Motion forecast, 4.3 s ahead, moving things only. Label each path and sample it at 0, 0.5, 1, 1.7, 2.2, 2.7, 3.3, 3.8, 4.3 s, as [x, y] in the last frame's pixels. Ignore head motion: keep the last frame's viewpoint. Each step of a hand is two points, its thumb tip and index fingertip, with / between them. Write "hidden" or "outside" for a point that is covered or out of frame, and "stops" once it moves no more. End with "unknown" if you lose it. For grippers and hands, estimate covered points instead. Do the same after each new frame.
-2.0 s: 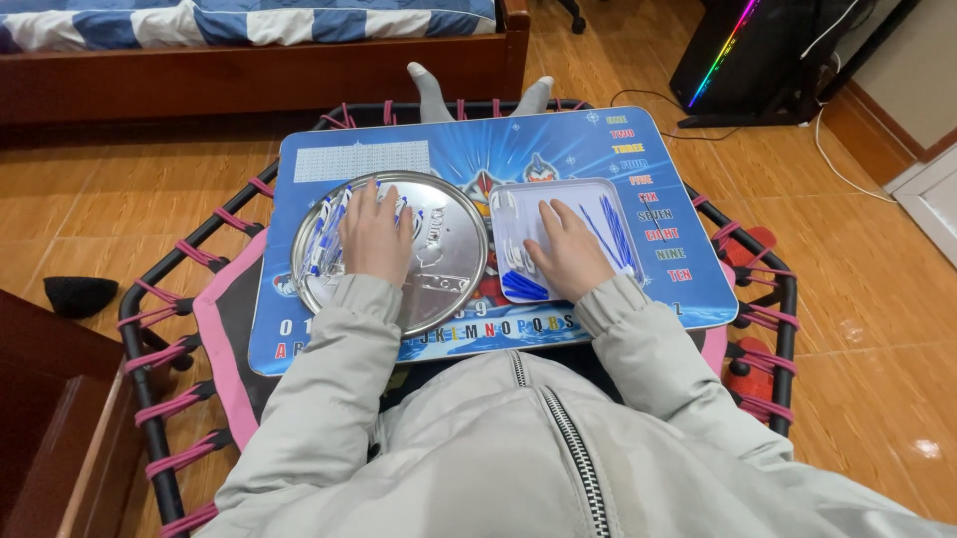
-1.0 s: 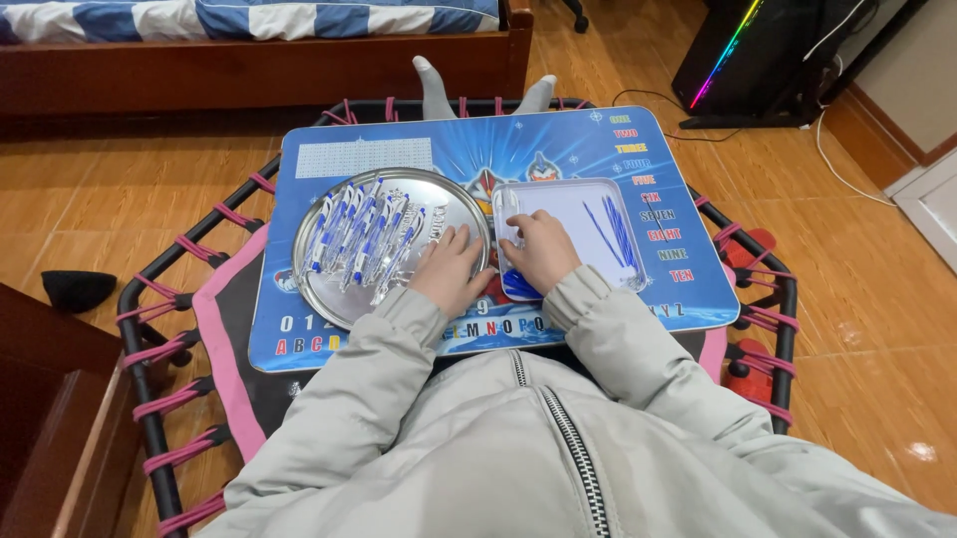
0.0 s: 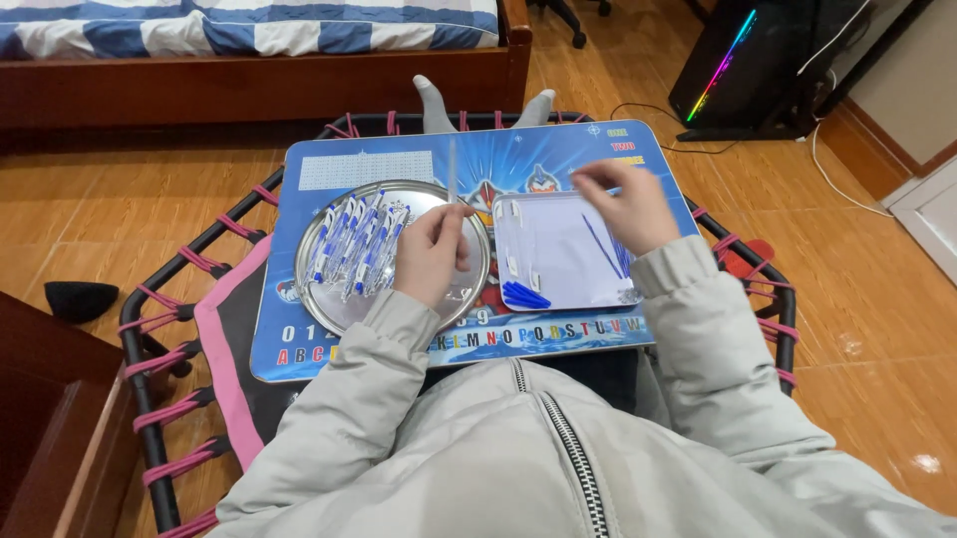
clear pen barrel with white clip: [452, 191] [445, 202] [466, 212] [475, 215] [489, 246] [493, 251] [491, 254] [503, 256] [497, 248]
left hand: [455, 211]/[473, 214] [455, 205]/[454, 182] [490, 220]/[478, 210] [495, 227]/[483, 218] [499, 255]/[495, 237] [513, 253]/[521, 232] [511, 258]/[523, 235] [518, 261]/[529, 240] [512, 252]/[518, 232]
right hand: [574, 182]/[571, 175] [613, 220]/[613, 218] [625, 301]/[634, 287] [624, 296]/[628, 292] [616, 270]/[621, 268] [536, 249]/[525, 235] [544, 244]/[535, 232] [536, 238]/[523, 229] [612, 229]/[619, 223]

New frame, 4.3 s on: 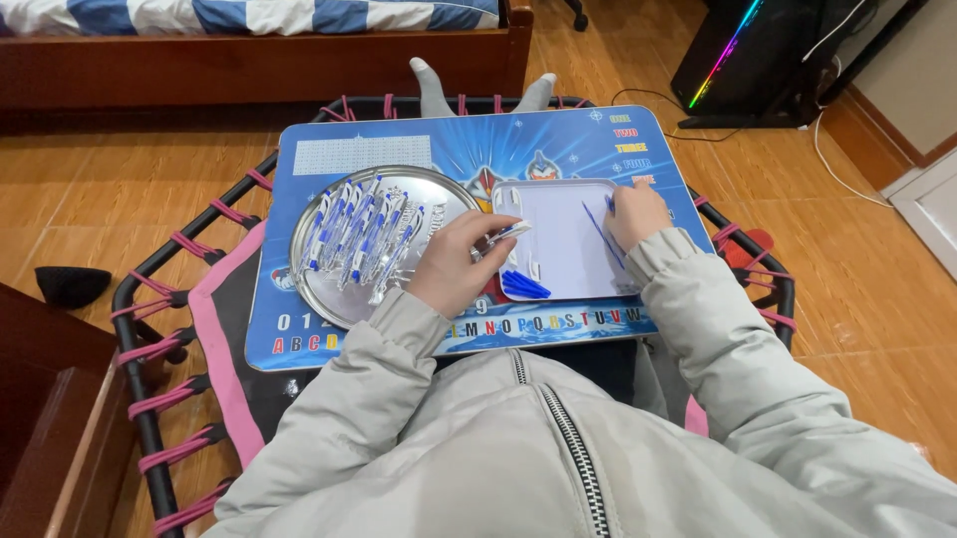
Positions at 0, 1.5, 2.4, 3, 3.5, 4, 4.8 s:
clear pen barrel with white clip: [496, 238] [481, 234] [485, 249] [493, 242] [460, 223] [461, 222] [436, 222]
thin blue ink refill: [612, 209] [524, 230] [520, 241] [499, 239] hidden hidden hidden
left hand: [513, 242]/[519, 221] [511, 229]/[514, 220] [508, 246]/[509, 240] [519, 240]/[516, 228] [481, 211]/[482, 206] [483, 211]/[485, 206] [458, 210]/[462, 206]
right hand: [613, 218]/[620, 212] [540, 230]/[529, 233] [538, 236]/[534, 237] [515, 217]/[510, 214] [553, 225]/[556, 218] [537, 227]/[532, 209] [606, 180]/[597, 176]

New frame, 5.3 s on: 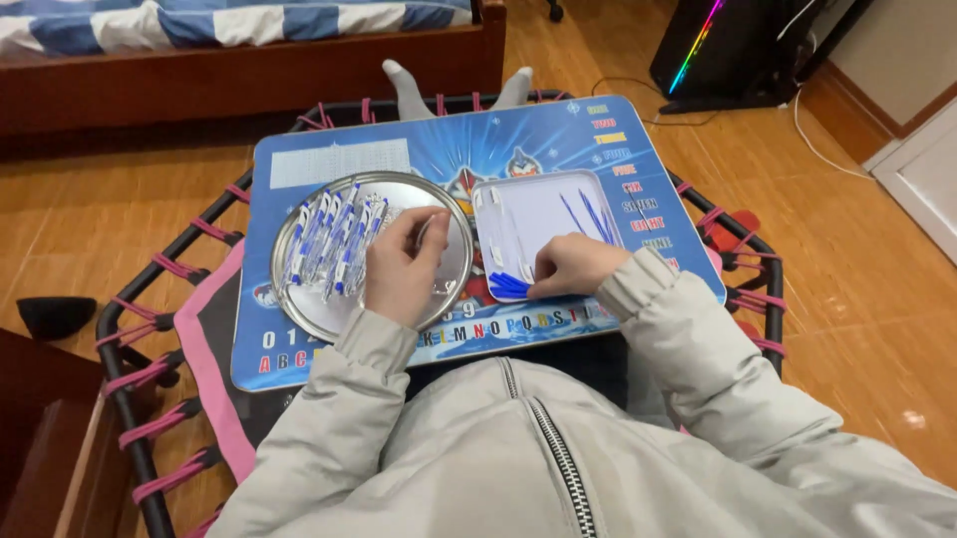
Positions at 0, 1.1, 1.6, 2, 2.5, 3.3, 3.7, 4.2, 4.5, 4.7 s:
clear pen barrel with white clip: [420, 233] [453, 261] [455, 256] [461, 257] [453, 253] [449, 249] [424, 237] [412, 281] [416, 284] [420, 288]
blue pen plunger: [517, 284] [499, 235] [527, 235] [519, 228] [506, 228] [455, 219] [431, 214] [397, 240] stops
left hand: [442, 216]/[447, 213] [484, 248]/[489, 245] [480, 251]/[485, 239] [484, 251]/[489, 237] [483, 245]/[483, 233] [483, 229]/[474, 230] [440, 212]/[438, 216] [388, 206]/[402, 221] [393, 208]/[403, 217] [397, 208]/[402, 219]
right hand: [529, 293]/[539, 289] [509, 227]/[506, 218] [499, 248]/[500, 235] [494, 241]/[497, 232] [499, 230]/[488, 226] [494, 245]/[471, 225] [534, 192]/[501, 176] [550, 172]/[510, 180] [543, 178]/[506, 191] [537, 187]/[500, 203]

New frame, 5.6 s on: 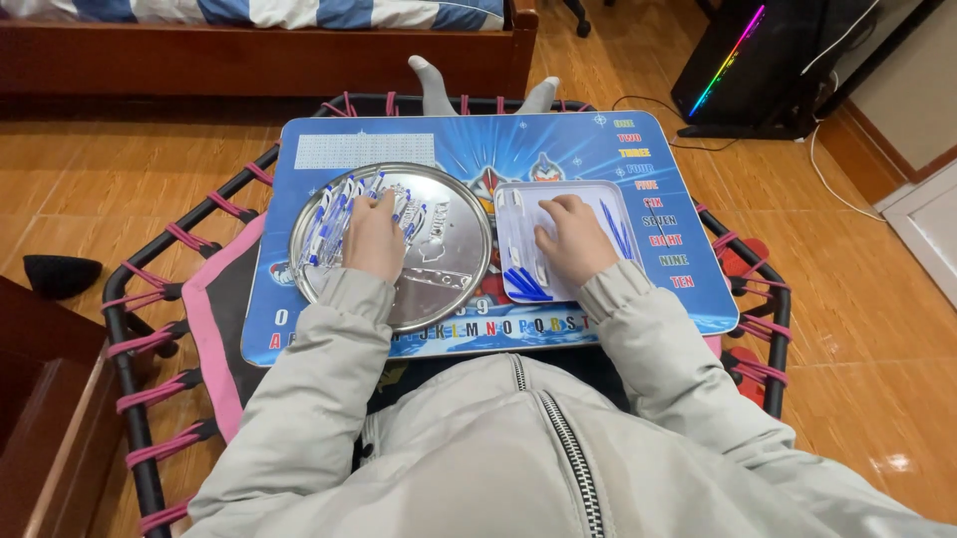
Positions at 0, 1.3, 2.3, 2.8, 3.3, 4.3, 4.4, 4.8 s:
clear pen barrel with white clip: hidden [507, 175] [469, 207] [481, 215] [490, 232] [495, 231] stops
left hand: [394, 227]/[394, 197] [487, 214]/[490, 202] [484, 216]/[469, 207] [488, 223]/[484, 217] [497, 238]/[498, 222] [510, 237]/[514, 218] stops
right hand: [539, 229]/[542, 205] [532, 196]/[533, 175] [620, 244]/[621, 239] [629, 290]/[630, 281] [632, 282]/[630, 280] [567, 224]/[575, 207] [574, 238]/[583, 216] [585, 233]/[586, 223]

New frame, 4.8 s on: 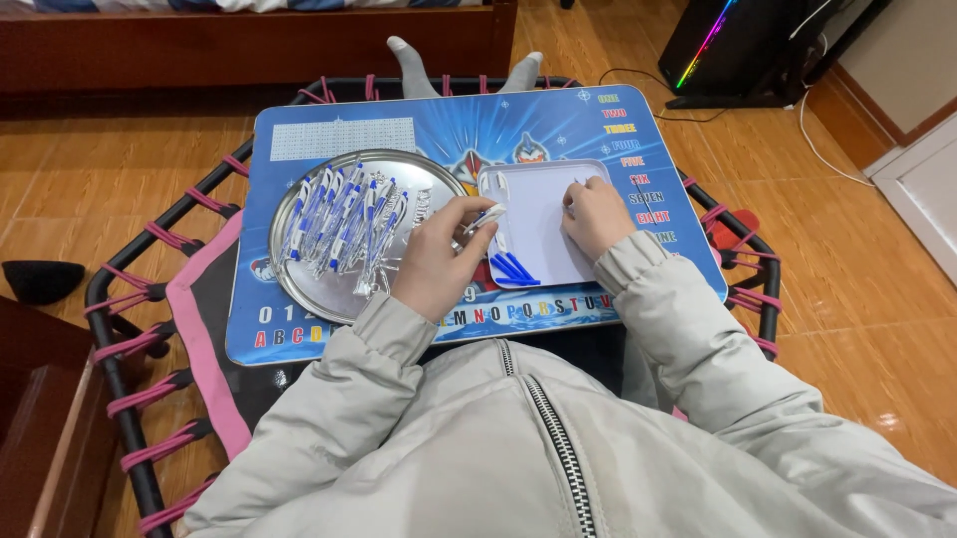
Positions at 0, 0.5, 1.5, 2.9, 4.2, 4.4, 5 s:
clear pen barrel with white clip: [476, 223] [479, 227] [481, 231] [474, 245] [461, 224] [462, 224] [462, 232]
thin blue ink refill: hidden [589, 199] [588, 194] [524, 237] hidden hidden hidden
left hand: [495, 227]/[496, 207] [496, 229]/[500, 210] [499, 234]/[506, 211] [505, 242]/[498, 239] [492, 214]/[489, 198] [494, 217]/[491, 200] [494, 218]/[493, 208]
right hand: [571, 216]/[571, 205] [595, 211]/[595, 196] [595, 212]/[591, 213] [543, 236]/[531, 230] [512, 261]/[518, 257] [506, 248]/[517, 243] [504, 257]/[517, 256]

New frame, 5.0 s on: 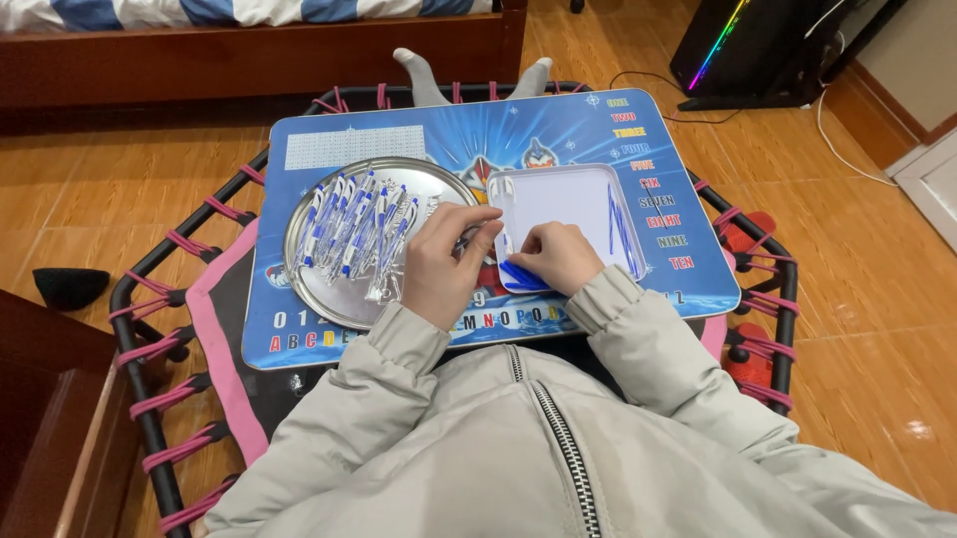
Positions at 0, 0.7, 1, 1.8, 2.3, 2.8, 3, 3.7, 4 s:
clear pen barrel with white clip: [468, 236] [469, 238] [474, 242] [470, 242] [471, 243] [469, 238] [468, 240] [497, 246] [491, 235]
blue pen plunger: [514, 265] [529, 258] [526, 231] [514, 218] [518, 217] [524, 225] [526, 228] [533, 238] [530, 225]
left hand: [500, 222]/[499, 212] [498, 225]/[500, 215] [503, 236]/[498, 228] [501, 231]/[499, 220] [510, 231]/[509, 220] [507, 226]/[500, 221] [501, 224]/[501, 229] [516, 242]/[521, 234] [501, 237]/[501, 226]
right hand: [512, 260]/[525, 259] [530, 263]/[533, 260] [528, 228]/[520, 214] [528, 206]/[522, 199] [530, 206]/[528, 191] [512, 227]/[497, 224] [510, 241]/[493, 224] [543, 201]/[530, 167] [581, 184]/[571, 144]

